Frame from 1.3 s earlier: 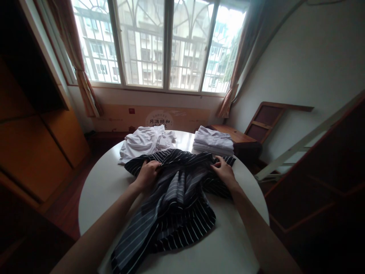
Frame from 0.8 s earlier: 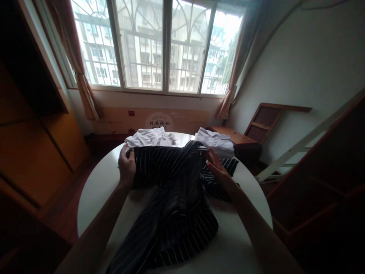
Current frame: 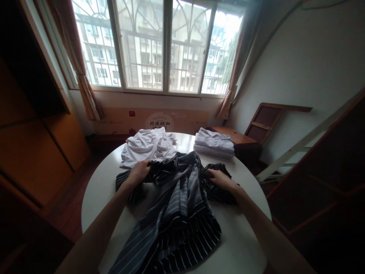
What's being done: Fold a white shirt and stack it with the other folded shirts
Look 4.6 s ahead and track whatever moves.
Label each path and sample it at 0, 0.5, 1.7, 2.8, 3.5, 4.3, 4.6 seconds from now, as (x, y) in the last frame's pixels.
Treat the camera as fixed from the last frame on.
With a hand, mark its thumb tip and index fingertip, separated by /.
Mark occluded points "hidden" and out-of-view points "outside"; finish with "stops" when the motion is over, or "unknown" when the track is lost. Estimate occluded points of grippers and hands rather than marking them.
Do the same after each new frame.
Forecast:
black shirt with white stripes: (177, 202) (181, 194) (180, 195) (180, 195) (179, 202) stops
left hand: (150, 166)/(153, 166) (146, 154)/(145, 146) (168, 172)/(158, 179) (165, 163)/(163, 158) (179, 183)/(180, 180) (178, 179)/(179, 179) (176, 169)/(175, 171)
right hand: (210, 180)/(209, 180) (223, 168)/(227, 165) (197, 173)/(206, 180) (193, 164)/(196, 162) (184, 177)/(180, 176) (184, 177)/(183, 174) (184, 172)/(183, 171)

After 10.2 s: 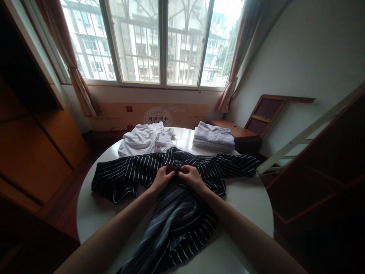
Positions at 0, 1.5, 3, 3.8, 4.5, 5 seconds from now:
left hand: (176, 172)/(177, 169) (180, 172)/(178, 170) (176, 169)/(174, 168) (173, 166)/(174, 165) (172, 164)/(171, 167) (160, 157)/(161, 156)
right hand: (178, 173)/(179, 173) (180, 171)/(179, 170) (179, 170)/(180, 172) (182, 168)/(179, 161) (184, 165)/(186, 167) (196, 156)/(195, 152)

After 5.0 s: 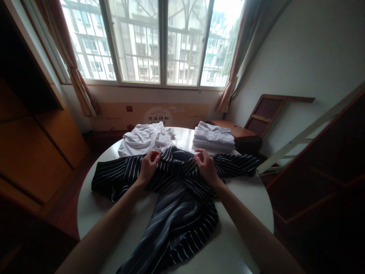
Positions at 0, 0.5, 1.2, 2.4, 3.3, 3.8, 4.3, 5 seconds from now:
black shirt with white stripes: (178, 198) (178, 196) (174, 186) (186, 183) (182, 177) (183, 183) (181, 184) (183, 187)
left hand: (160, 156)/(161, 155) (148, 169)/(148, 164) (120, 150)/(120, 139) (143, 163)/(144, 164) (152, 156)/(147, 151) (143, 157)/(143, 158) unknown
right hand: (196, 156)/(195, 151) (207, 168)/(206, 165) (228, 140)/(230, 137) (212, 170)/(214, 176) (194, 235)/(200, 232) (208, 190)/(214, 196) (218, 164)/(218, 168) (197, 175)/(197, 178)

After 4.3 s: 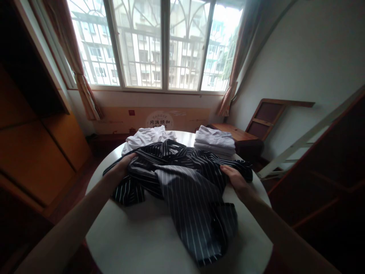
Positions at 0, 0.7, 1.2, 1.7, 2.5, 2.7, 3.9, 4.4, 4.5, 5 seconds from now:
black shirt with white stripes: (182, 186) (185, 189) (182, 187) (185, 174) (178, 180) (179, 177) (182, 179) (179, 176) (179, 176) (181, 194)
right hand: (218, 167)/(218, 171) (198, 178)/(198, 181) (166, 167)/(166, 165) (212, 125)/(212, 127) (198, 173)/(200, 172) (198, 171)/(194, 174) (219, 140)/(223, 146) (237, 130)/(237, 138) (244, 129)/(244, 136) (235, 139)/(242, 150)

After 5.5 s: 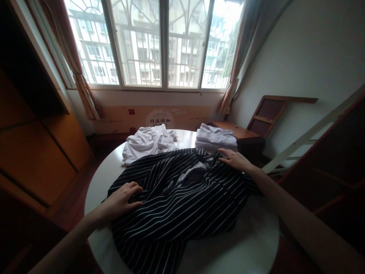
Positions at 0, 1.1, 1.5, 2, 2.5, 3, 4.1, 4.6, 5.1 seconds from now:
black shirt with white stripes: (182, 198) (184, 195) (188, 189) (185, 191) stops
left hand: (142, 200)/(144, 191) (133, 194)/(133, 194) (128, 165)/(133, 162) (133, 186)/(132, 188) (121, 175)/(122, 176) (153, 181)/(154, 179) (140, 180)/(140, 170) (139, 166)/(139, 167) (141, 179)/(137, 170)
right hand: (219, 158)/(216, 153) (249, 151)/(251, 153) (247, 157)/(249, 158) (200, 186)/(198, 181) (229, 171)/(226, 169) (215, 178)/(212, 172) (216, 166)/(213, 164) (200, 180)/(196, 183) (210, 155)/(207, 157)

